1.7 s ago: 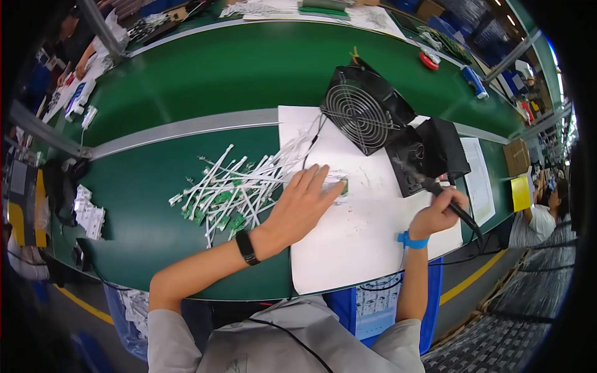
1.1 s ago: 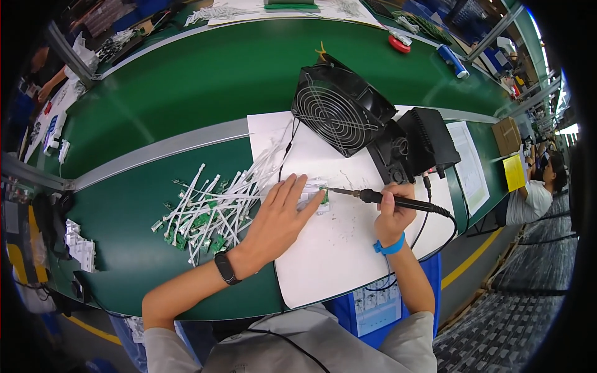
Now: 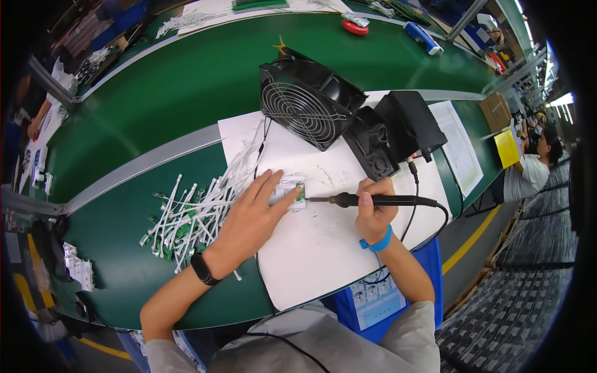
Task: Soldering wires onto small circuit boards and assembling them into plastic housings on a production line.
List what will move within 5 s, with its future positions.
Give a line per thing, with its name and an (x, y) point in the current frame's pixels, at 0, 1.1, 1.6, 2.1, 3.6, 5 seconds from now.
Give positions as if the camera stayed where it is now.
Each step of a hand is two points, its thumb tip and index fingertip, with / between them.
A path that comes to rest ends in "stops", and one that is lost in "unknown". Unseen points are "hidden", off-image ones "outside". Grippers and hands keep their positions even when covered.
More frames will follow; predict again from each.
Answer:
black soldering iron: (361, 200) (382, 188) (361, 200) (353, 199) (364, 197) (409, 139)
white plastic housing with wired circuit board: (290, 192) (289, 204) (277, 207) (279, 202) (282, 200) (266, 214)
left hand: (279, 211)/(295, 189) (292, 224)/(299, 198) (299, 223)/(299, 195) (304, 222)/(300, 197) stops
right hand: (359, 191)/(365, 195) (384, 178)/(388, 182) (358, 187)/(371, 196) (351, 189)/(363, 198) (369, 184)/(378, 195) (394, 125)/(395, 127)

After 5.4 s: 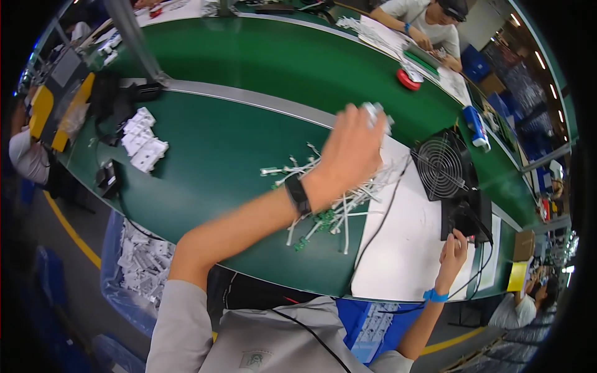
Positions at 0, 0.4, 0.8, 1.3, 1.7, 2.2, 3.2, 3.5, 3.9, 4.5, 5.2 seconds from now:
white plastic housing with wired circuit board: (375, 118) (223, 44) stops
white plastic housing: (149, 155) (149, 155) (142, 154) (206, 191) (226, 172) (292, 205) (330, 211) (364, 203) (425, 184) (395, 187) (403, 192)
small green circuit board with white wire: hidden hidden (308, 148) (330, 129) (333, 165) (325, 181) (351, 196) (371, 185) (424, 182) (397, 179) (407, 189)
left hand: (372, 151)/(376, 117) (233, 102)/(213, 76) (164, 167)/(149, 142) (219, 203)/(216, 164) (220, 155)/(249, 158) (304, 225)/(281, 145) (312, 243)/(320, 162) (358, 196)/(362, 180) (418, 177)/(414, 168) (395, 183)/(399, 170) (404, 187)/(404, 171)
right hand: (451, 234)/(453, 229) (396, 222)/(398, 216) (315, 149)/(321, 141) (335, 136)/(339, 134) (333, 175)/(340, 171) (331, 184)/(324, 197) (353, 207)/(347, 197) (375, 203)/(371, 189) (411, 208)/(418, 192) (459, 216)/(458, 226) (469, 213)/(466, 213)

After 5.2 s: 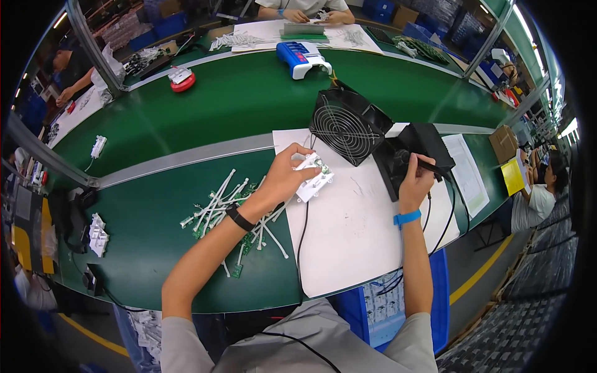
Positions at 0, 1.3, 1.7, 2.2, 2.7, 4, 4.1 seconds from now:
black soldering iron: (424, 164) (408, 186) (383, 180) (380, 176) (380, 176) (383, 185) (382, 185)
white plastic housing: (312, 177) (325, 177) stops
left hand: (318, 170)/(313, 154) (327, 176)/(327, 152) (316, 189)/(326, 169) (308, 190)/(327, 173) (309, 190)/(327, 174) (314, 191)/(325, 176) (314, 190)/(325, 176)
right hand: (414, 154)/(413, 155) (405, 179)/(408, 181) (378, 178)/(381, 177) (380, 171)/(381, 175) (380, 170)/(380, 176) (374, 181)/(378, 185) (373, 181)/(377, 185)

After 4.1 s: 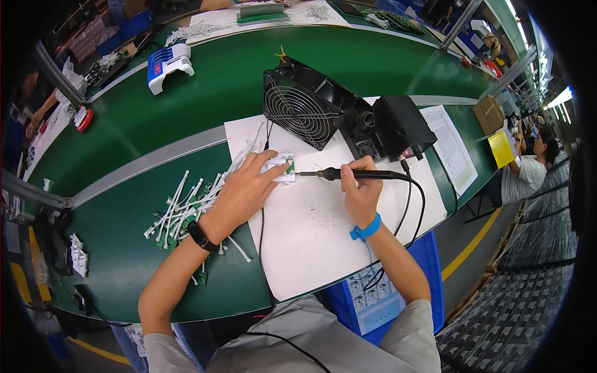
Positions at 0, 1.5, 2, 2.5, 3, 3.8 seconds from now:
black soldering iron: (346, 173) (341, 161) (322, 171) (318, 171) (321, 178) (329, 180)
small green circuit board with white wire: (290, 167) (295, 156) stops
left hand: (274, 183)/(284, 166) (283, 185)/(284, 166) stops
right hand: (339, 167)/(345, 171) (344, 160)/(350, 156) (329, 159)/(338, 168) (328, 159)/(336, 170) (334, 166)/(342, 176) (340, 169)/(349, 178)

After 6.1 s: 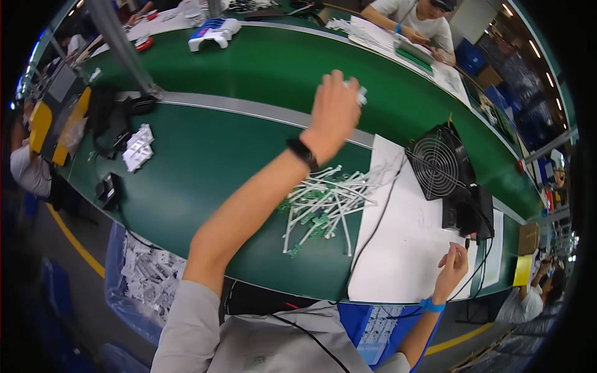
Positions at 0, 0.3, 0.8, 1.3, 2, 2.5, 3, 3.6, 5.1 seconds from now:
white plastic housing: (355, 92) (211, 55) stops
white plastic housing: (141, 138) (141, 138) (145, 135) (149, 138) (226, 139) (280, 153) (308, 160) (346, 177) (402, 202)
small green circuit board with white wire: hidden hidden (284, 170) (335, 132) (284, 141) (301, 145) (319, 152) (360, 168) (407, 203)
left hand: (351, 107)/(353, 79) (230, 105)/(218, 78) (156, 147)/(145, 115) (158, 143)/(147, 128) (242, 152)/(233, 119) (286, 170)/(291, 138) (305, 176)/(312, 146) (354, 176)/(357, 152) (402, 201)/(408, 183)
right hand: (452, 246)/(450, 244) (416, 239)/(413, 239) (288, 171)/(293, 166) (337, 136)/(337, 132) (290, 144)/(290, 141) (304, 151)/(303, 152) (321, 158)/(320, 159) (364, 174)/(361, 165) (469, 204)/(470, 203)

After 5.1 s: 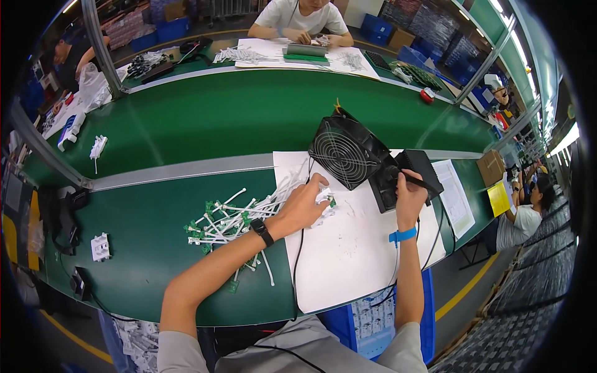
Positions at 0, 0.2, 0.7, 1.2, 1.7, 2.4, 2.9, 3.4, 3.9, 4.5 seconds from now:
black soldering iron: (413, 180) (426, 187) (376, 209) (373, 208) (368, 208) (369, 209) (373, 216) (369, 216) (369, 217) (376, 214)
small green circuit board with white wire: (331, 201) (332, 199) (327, 195) (326, 197) (325, 197) (325, 198) (324, 200) (323, 199) (323, 200) (326, 188)
left hand: (325, 202)/(324, 182) (326, 198)/(324, 182) (316, 209)/(323, 187) (314, 210)/(324, 192) (314, 210)/(324, 192) (313, 211)/(323, 193) (309, 212)/(321, 197) (308, 211)/(321, 196) (308, 212)/(321, 197) (322, 212)/(320, 190)
right hand: (401, 173)/(403, 171) (426, 178)/(424, 181) (374, 205)/(377, 204) (367, 204)/(370, 202) (364, 205)/(366, 203) (364, 205)/(367, 204) (365, 211)/(370, 214) (359, 212)/(365, 214) (360, 211)/(365, 215) (366, 211)/(374, 208)

